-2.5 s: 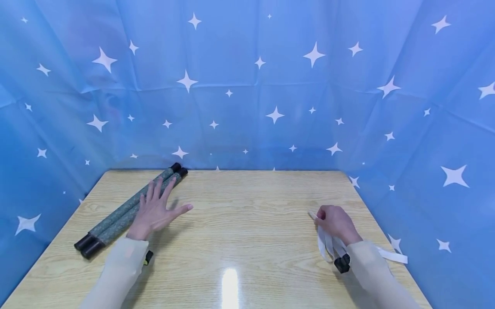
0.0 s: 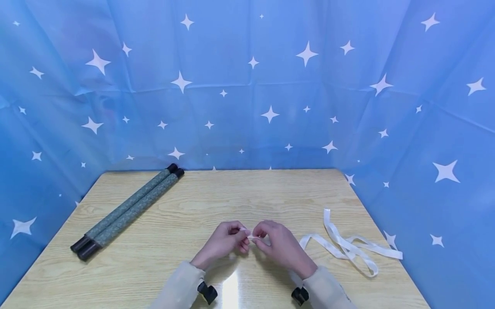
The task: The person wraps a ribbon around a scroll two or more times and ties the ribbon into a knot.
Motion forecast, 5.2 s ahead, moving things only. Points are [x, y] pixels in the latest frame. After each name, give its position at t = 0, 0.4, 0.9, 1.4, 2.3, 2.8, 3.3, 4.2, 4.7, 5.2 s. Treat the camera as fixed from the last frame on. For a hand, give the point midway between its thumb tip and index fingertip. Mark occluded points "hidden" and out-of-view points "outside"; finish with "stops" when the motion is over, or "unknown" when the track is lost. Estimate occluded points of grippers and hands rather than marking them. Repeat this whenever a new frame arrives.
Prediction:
white ribbon: [344, 246] [344, 246] [345, 246] [339, 240] [288, 226] [276, 225] [269, 228] stops
left hand: [256, 236] [253, 234] [233, 225] [214, 221] [176, 217] [151, 223] [136, 230] [131, 236] [141, 210] [154, 198]
right hand: [259, 239] [259, 242] [280, 240] [295, 240] [325, 232] [335, 228] [346, 227] stops

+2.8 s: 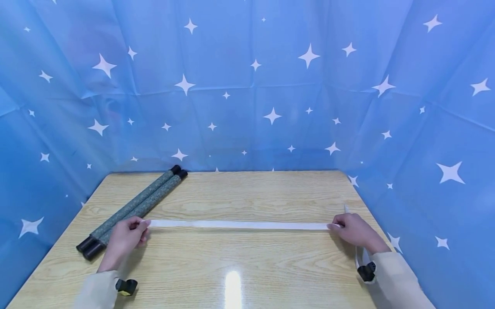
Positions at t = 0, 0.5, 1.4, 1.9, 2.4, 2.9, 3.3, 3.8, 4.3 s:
white ribbon: [278, 226] [271, 229] stops
green scroll with black ends: [136, 209] [136, 209] [136, 209] [136, 209] [136, 209] [137, 208] [136, 208] [144, 203] [144, 196]
left hand: [155, 224] [140, 230] [135, 237] [145, 210] [157, 199] [158, 198] [158, 198] [156, 195] [158, 187]
right hand: [338, 229] [349, 229] stops

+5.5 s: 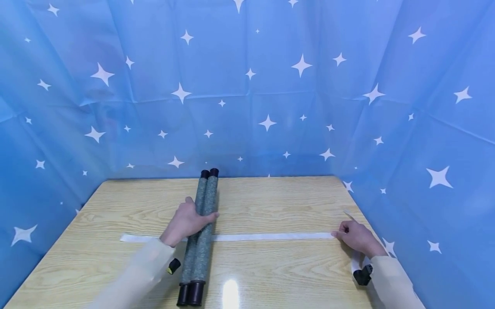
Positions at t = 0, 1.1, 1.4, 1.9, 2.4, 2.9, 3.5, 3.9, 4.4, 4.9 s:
green scroll with black ends: [202, 225] [243, 232] stops
left hand: [209, 205] [250, 216] [250, 218] [249, 217] [236, 208] [209, 225] [194, 238] [193, 239] [187, 230] [174, 226]

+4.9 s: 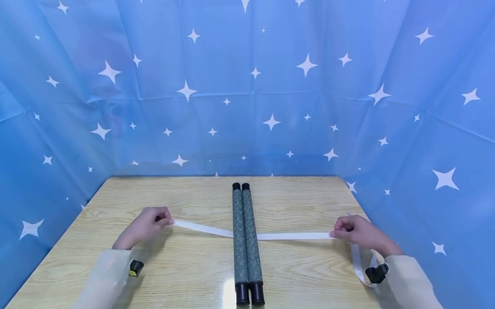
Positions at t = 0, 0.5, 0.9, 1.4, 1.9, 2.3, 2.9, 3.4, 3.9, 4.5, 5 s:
left hand: [177, 224] [167, 222] [152, 220] [128, 219] [123, 225] [144, 217] [194, 234] [198, 236] [199, 230] [207, 217] [216, 203]
right hand: [340, 236] [336, 241] [344, 242] [361, 223] [364, 219] [356, 218] [334, 231] [330, 235] [330, 232] [320, 216] [305, 201]

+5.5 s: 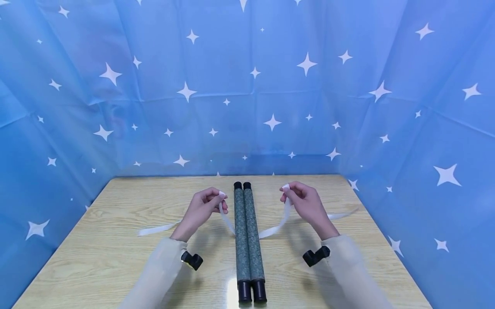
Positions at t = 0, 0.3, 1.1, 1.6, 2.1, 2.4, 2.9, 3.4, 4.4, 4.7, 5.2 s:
white ribbon: [261, 234] [261, 233] [251, 205] [250, 209] [247, 212] [247, 214] [251, 217] [252, 217] [251, 214] stops
left hand: [231, 197] [240, 197] [256, 205] [257, 206] [248, 203] [246, 199] [253, 199] [254, 201] [252, 202] [252, 200] [250, 204]
right hand: [288, 190] [276, 190] [254, 198] [254, 205] [264, 208] [276, 206] [263, 239] [259, 204] [257, 208] [259, 202] [261, 204]

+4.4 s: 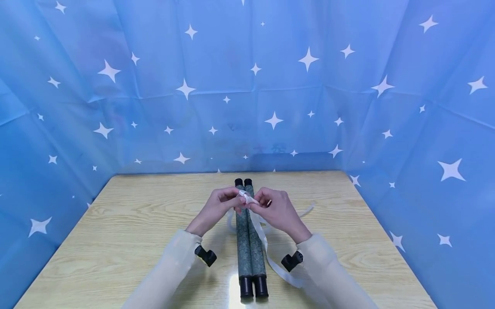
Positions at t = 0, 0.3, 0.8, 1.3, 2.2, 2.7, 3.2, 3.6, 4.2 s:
white ribbon: [252, 211] [252, 211] [250, 209] [250, 209] [254, 206] [247, 204] [251, 211] [248, 220] [247, 224]
left hand: [252, 199] [253, 198] [250, 201] [250, 202] [238, 194] [219, 190] [199, 200] [187, 209] [164, 217]
right hand: [257, 206] [259, 199] [261, 201] [263, 206] [272, 195] [290, 197] [311, 204] [320, 211] [334, 218]

